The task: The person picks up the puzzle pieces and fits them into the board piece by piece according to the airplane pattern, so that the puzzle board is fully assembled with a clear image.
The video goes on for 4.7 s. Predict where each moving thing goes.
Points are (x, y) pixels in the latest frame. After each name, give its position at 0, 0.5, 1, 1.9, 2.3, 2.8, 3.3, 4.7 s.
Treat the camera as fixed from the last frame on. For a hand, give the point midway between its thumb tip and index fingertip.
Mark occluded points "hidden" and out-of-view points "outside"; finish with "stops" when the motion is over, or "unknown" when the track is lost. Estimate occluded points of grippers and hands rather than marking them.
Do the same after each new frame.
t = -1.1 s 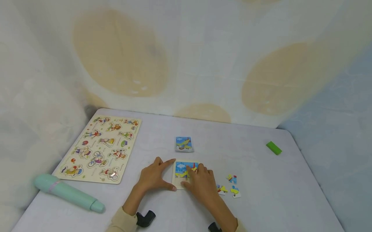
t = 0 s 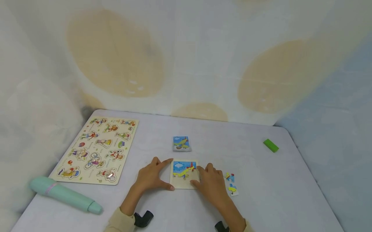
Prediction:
blue sky puzzle piece with red tip: (230, 177) (231, 177) (231, 177) (231, 177) (230, 177) (220, 177) (209, 176) (193, 174)
right hand: (195, 175) (216, 175) (231, 179) (232, 179) (231, 178) (221, 178) (210, 177) (193, 175)

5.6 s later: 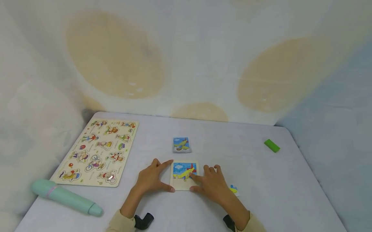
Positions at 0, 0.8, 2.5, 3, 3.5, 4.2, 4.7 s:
airplane nose puzzle piece: hidden (209, 186) (207, 186) (204, 186) (199, 185) (187, 184) (178, 182)
right hand: (191, 182) (207, 182) (208, 187) (204, 186) (197, 185) (186, 183) (178, 181)

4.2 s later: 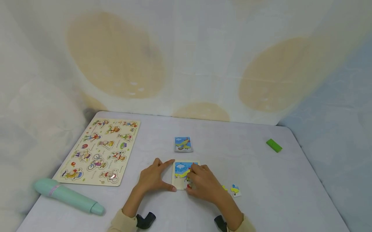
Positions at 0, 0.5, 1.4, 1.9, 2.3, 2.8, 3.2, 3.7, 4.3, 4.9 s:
airplane nose puzzle piece: (189, 184) (180, 182) stops
airplane belly puzzle piece: (225, 189) (225, 189) (225, 189) (225, 189) (222, 189) (219, 189) (221, 189) (221, 188) (221, 188) (213, 187)
right hand: (188, 182) (180, 181) (179, 192) (189, 187) (209, 189) (217, 192) (220, 192) (222, 191) (222, 191) (214, 189)

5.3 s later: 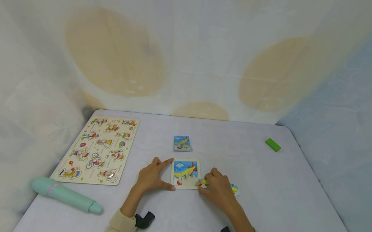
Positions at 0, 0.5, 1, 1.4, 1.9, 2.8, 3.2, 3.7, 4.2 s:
airplane belly puzzle piece: (202, 183) (190, 180) (186, 181) stops
right hand: (203, 184) (191, 181) (187, 182) (187, 193) (186, 190) (183, 187) (204, 182) (229, 186) (236, 191)

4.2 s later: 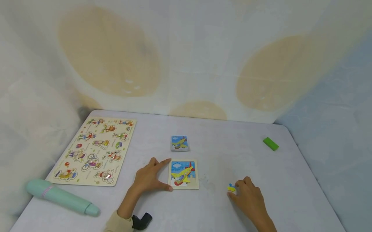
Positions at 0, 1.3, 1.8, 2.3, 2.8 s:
yellow wingtip puzzle piece: (232, 189) (232, 189) (220, 187) (205, 184) (192, 181)
right hand: (233, 191) (232, 191) (220, 190) (206, 186) (195, 183)

